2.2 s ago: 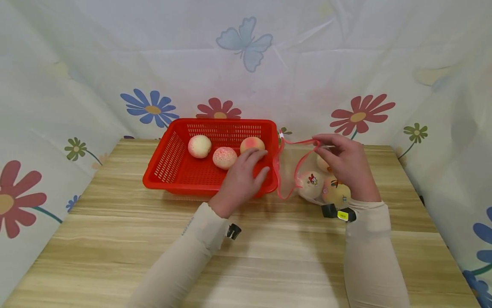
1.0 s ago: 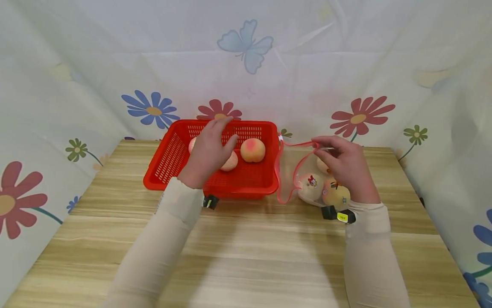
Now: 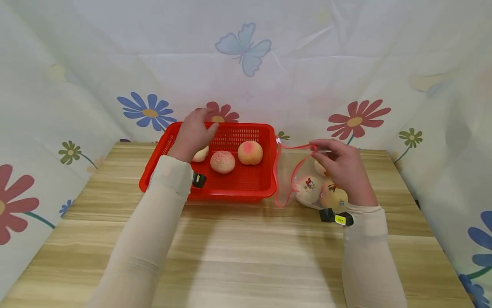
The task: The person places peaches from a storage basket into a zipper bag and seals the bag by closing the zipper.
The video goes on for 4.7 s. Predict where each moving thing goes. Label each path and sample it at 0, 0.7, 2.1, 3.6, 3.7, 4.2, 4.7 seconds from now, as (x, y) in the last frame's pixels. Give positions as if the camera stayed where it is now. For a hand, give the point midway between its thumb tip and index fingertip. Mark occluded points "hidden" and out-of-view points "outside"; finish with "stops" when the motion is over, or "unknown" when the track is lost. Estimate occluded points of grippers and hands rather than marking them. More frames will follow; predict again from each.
pale cream peach: (199, 153) (199, 153) (199, 152) (207, 139) (208, 138) (216, 137) (223, 140)
left hand: (213, 121) (216, 133) (204, 150) (207, 137) (208, 137) (214, 137) (219, 141)

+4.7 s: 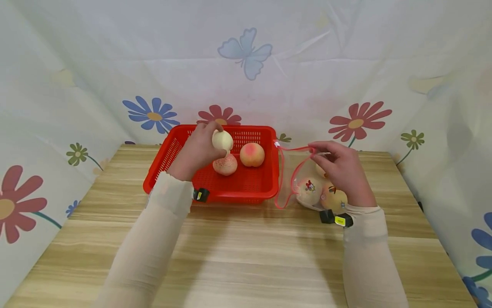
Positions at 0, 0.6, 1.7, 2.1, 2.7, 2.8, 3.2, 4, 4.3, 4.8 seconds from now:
pale cream peach: (222, 142) (234, 152) (249, 160) (255, 163) (276, 161) (279, 162) (286, 165) (295, 175) stops
clear printed bag with pink zipper: (315, 181) (316, 181) (313, 169) (310, 176) (312, 179) (312, 179) (311, 179) (309, 181) (305, 180) (305, 175)
left hand: (221, 143) (232, 154) (248, 163) (253, 165) (272, 162) (276, 162) (281, 160) (271, 149) (270, 148) (270, 139)
right hand: (304, 151) (306, 149) (311, 120) (302, 136) (297, 141) (295, 142) (293, 142) (297, 149) (290, 190) (315, 191)

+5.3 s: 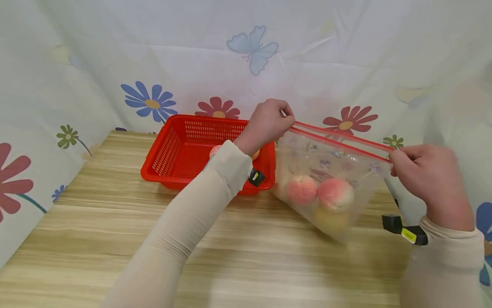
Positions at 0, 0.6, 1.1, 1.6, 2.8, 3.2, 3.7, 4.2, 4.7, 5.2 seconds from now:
clear printed bag with pink zipper: (327, 181) (340, 154) (306, 164) (302, 166) (333, 167) (324, 171) (318, 172) stops
left hand: (286, 121) (300, 109) (276, 114) (271, 146) (286, 162) (271, 163) (269, 153) (262, 150) (246, 139) (234, 140)
right hand: (388, 164) (377, 157) (298, 149) (286, 149) (341, 127) (332, 140) (323, 138) (318, 139) stops

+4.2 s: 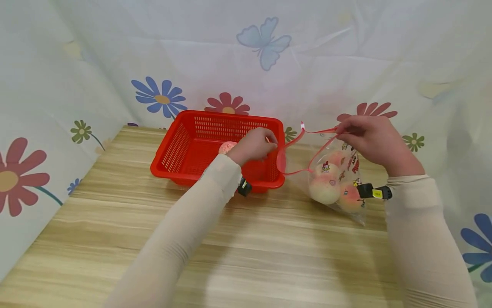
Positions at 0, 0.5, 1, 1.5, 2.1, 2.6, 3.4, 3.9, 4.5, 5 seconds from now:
pink speckled peach: (228, 150) (228, 150) (228, 150) (228, 150) (233, 153) (233, 151) (243, 147) (253, 149) (269, 151) (287, 157)
left hand: (272, 148) (255, 137) (243, 138) (238, 144) (237, 153) (239, 151) (247, 143) (257, 143) (270, 147) (286, 151)

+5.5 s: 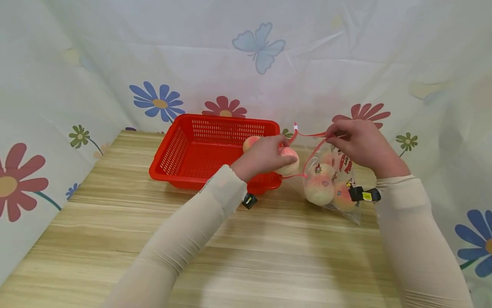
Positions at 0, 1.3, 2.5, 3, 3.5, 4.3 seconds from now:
pink speckled peach: (287, 161) (297, 173) stops
left hand: (286, 155) (270, 141) (263, 133) (261, 140) (259, 144) (259, 147)

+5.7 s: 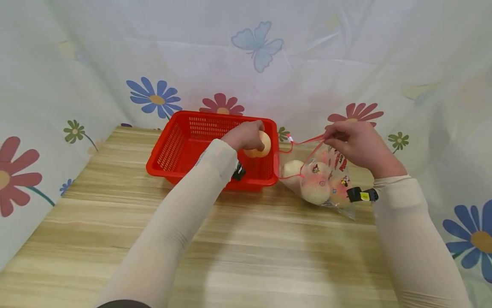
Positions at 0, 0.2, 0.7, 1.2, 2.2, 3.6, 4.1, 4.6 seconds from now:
yellow-orange peach with pink tip: (258, 144) (260, 144) (267, 146) (278, 151) (291, 162) (293, 169) (293, 169) (293, 182)
left hand: (258, 144) (261, 143) (266, 144) (275, 149) (289, 159) (287, 142) (283, 140) (280, 139)
right hand: (319, 142) (318, 142) (318, 142) (317, 142) (316, 142) (312, 146) (288, 187) (286, 201)

